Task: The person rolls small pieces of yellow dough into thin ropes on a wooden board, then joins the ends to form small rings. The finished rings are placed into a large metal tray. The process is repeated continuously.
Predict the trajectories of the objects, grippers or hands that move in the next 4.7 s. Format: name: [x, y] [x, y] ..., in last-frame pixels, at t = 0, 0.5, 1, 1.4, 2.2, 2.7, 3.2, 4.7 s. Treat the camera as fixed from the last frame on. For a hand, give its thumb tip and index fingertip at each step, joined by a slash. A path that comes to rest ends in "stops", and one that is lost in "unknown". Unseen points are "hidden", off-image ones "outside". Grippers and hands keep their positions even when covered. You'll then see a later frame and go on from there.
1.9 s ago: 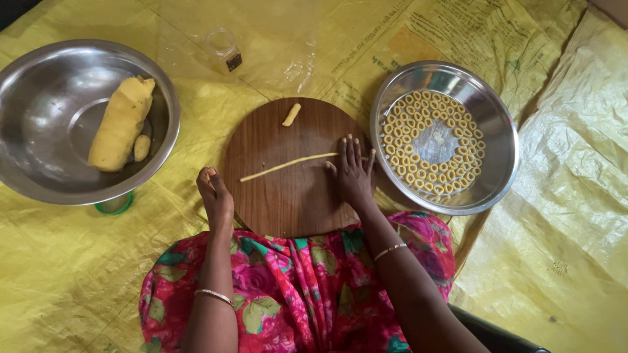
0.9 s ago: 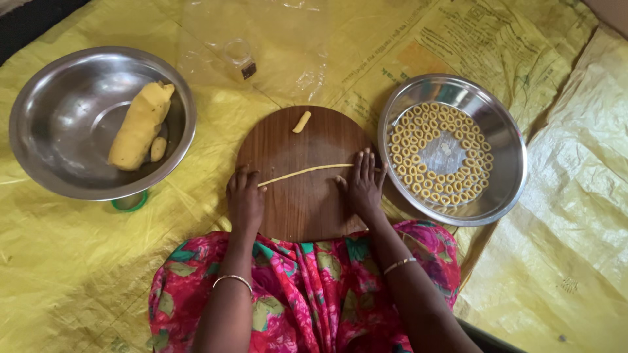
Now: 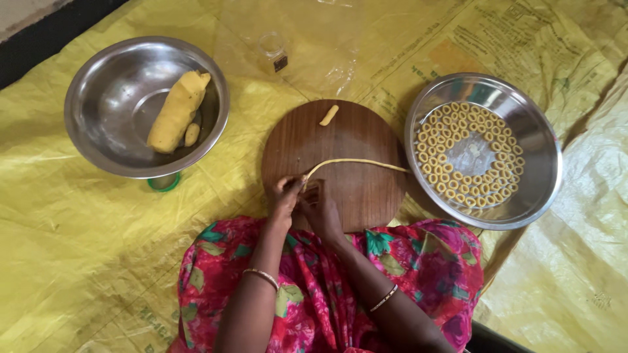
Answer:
long thin yellow dough rope: [349, 160] [348, 159] [338, 160] [335, 161] [338, 160] [345, 161] [353, 160] [351, 160]
left hand: [304, 179]/[303, 181] [303, 174]/[306, 176] [267, 170]/[268, 166] [258, 168]/[256, 163] [256, 168]/[252, 163] [260, 177]/[261, 178] [308, 176]/[316, 179] [313, 179]/[309, 172]
right hand: [300, 199]/[310, 186] [306, 191]/[312, 178] [311, 190]/[307, 169] [285, 189]/[276, 162] [278, 191]/[273, 163] [281, 177]/[280, 167] [342, 186]/[337, 183] [324, 189]/[324, 180]

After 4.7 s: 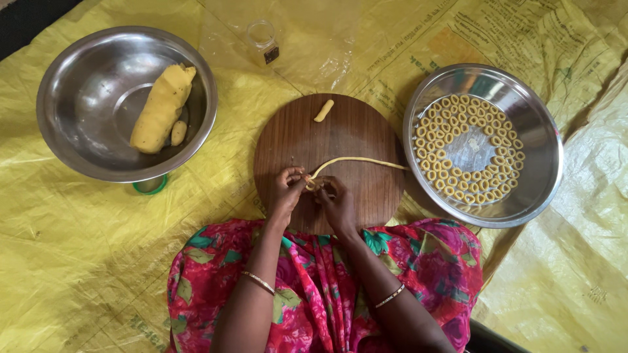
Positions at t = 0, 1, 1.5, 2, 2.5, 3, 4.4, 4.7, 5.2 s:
small yellow dough ring: hidden [294, 172] [297, 169] [304, 171] [311, 171] [309, 172] [296, 171] [294, 170] [290, 170]
left hand: [308, 178]/[303, 170] [293, 170]/[290, 161] [293, 166]/[291, 162] [300, 166]/[299, 163] [307, 172]/[304, 164] [304, 171]/[302, 162] [294, 180]/[291, 160] [288, 178]/[293, 164] [279, 169]/[281, 160]
right hand: [320, 189]/[319, 179] [313, 184]/[310, 176] [312, 184]/[307, 178] [312, 167]/[310, 166] [318, 166]/[312, 165] [316, 166]/[314, 162] [307, 192]/[303, 181] [317, 175]/[317, 167] [325, 171]/[326, 167]

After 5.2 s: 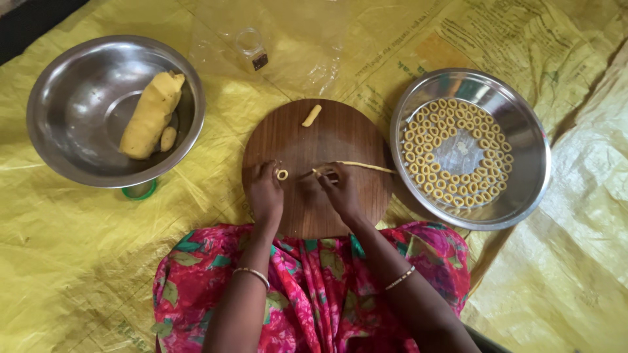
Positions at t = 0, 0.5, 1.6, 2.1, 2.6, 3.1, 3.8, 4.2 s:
long thin yellow dough rope: [351, 163] [343, 164] [357, 171] [358, 172] [354, 169] [365, 174] stops
small yellow dough ring: hidden hidden hidden hidden [314, 157] [331, 157] stops
left hand: [274, 174]/[275, 165] [317, 170]/[326, 171] [317, 170]/[316, 166] [315, 171]/[312, 163] [300, 160]/[294, 152] [312, 162]/[312, 158] stops
right hand: [319, 175]/[320, 171] [338, 181]/[334, 177] [325, 175]/[327, 166] [324, 175]/[321, 162] [317, 184]/[311, 170] [326, 164]/[323, 160] stops

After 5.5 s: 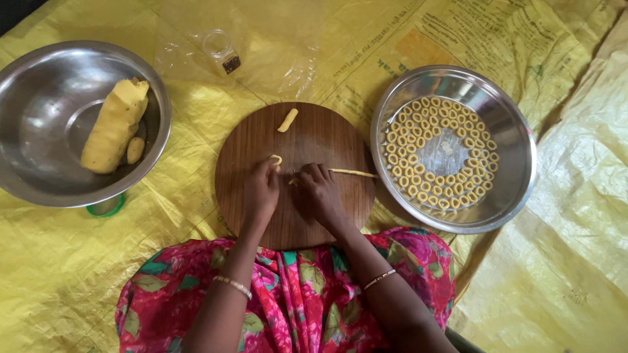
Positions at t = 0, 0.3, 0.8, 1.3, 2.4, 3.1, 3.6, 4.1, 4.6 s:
long thin yellow dough rope: [334, 171] [334, 175] [333, 182] [323, 185] [306, 180] [310, 174] [311, 172] [314, 172] [314, 185]
left hand: [277, 169]/[277, 159] [275, 174]/[290, 179] [285, 184]/[287, 183] [282, 188]/[283, 185] [253, 183]/[249, 178] stops
right hand: [296, 185]/[295, 178] [295, 193]/[289, 178] [312, 193]/[298, 181] [371, 182]/[364, 174] [338, 190]/[320, 161] [323, 184]/[333, 154] [321, 182]/[337, 149] [327, 180]/[345, 148] [358, 190]/[364, 167]

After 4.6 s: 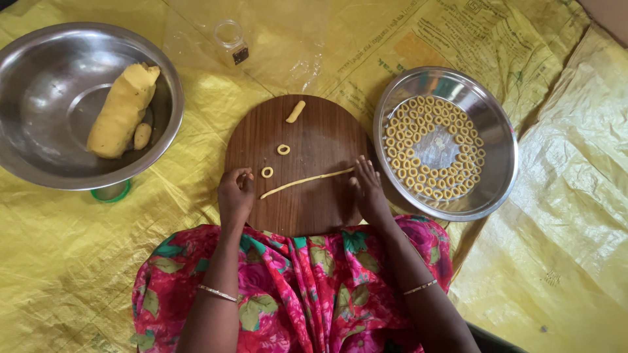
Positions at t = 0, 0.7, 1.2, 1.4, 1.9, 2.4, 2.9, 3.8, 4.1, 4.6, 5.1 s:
long thin yellow dough rope: [309, 178] [314, 179] [313, 167] [316, 176] [317, 172] [320, 165] [318, 167] [318, 156] [318, 161] [315, 160] [315, 177]
round steel tray of dough rings: [446, 144] [470, 134] stops
left hand: [251, 175]/[248, 170] [251, 175]/[248, 170] [251, 175]/[249, 170] [252, 175]/[249, 170] [253, 175]/[251, 170] [250, 173]/[248, 169] [252, 172]/[249, 168] [251, 175]/[249, 169] [253, 174]/[251, 169] [271, 187]/[265, 175] [262, 192]/[258, 188]
right hand: [351, 184]/[357, 162] [398, 162]/[399, 160] [335, 171]/[348, 142] [347, 197]/[359, 167] [349, 196]/[363, 166] [362, 174]/[367, 151] [348, 182]/[366, 159] [328, 176]/[346, 147] [326, 192]/[338, 162] [358, 171]/[355, 161] [370, 161]/[359, 150]

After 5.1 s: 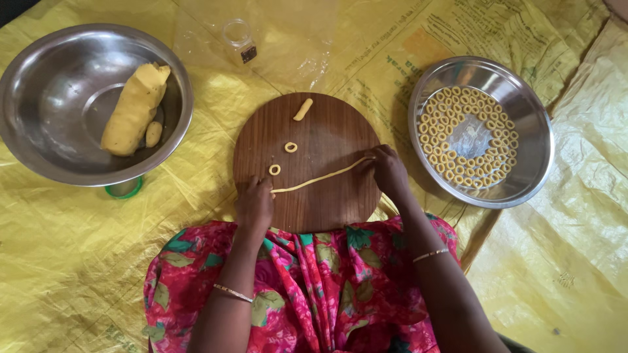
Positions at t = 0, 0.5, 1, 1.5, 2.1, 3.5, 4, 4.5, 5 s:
left hand: [272, 193]/[268, 189] [262, 176]/[261, 172] [257, 173]/[255, 167] [256, 171]/[254, 166] [255, 171]/[254, 165] [255, 168]/[253, 161] [255, 169]/[254, 161] [252, 168]/[251, 161] [250, 169]/[249, 161]
right hand: [380, 161]/[369, 150] [315, 187]/[327, 155] [315, 200]/[328, 167] [321, 209]/[331, 177] [309, 204]/[320, 170] [284, 223]/[286, 188] [280, 233]/[279, 196] [270, 232]/[271, 197] [269, 225]/[261, 197]

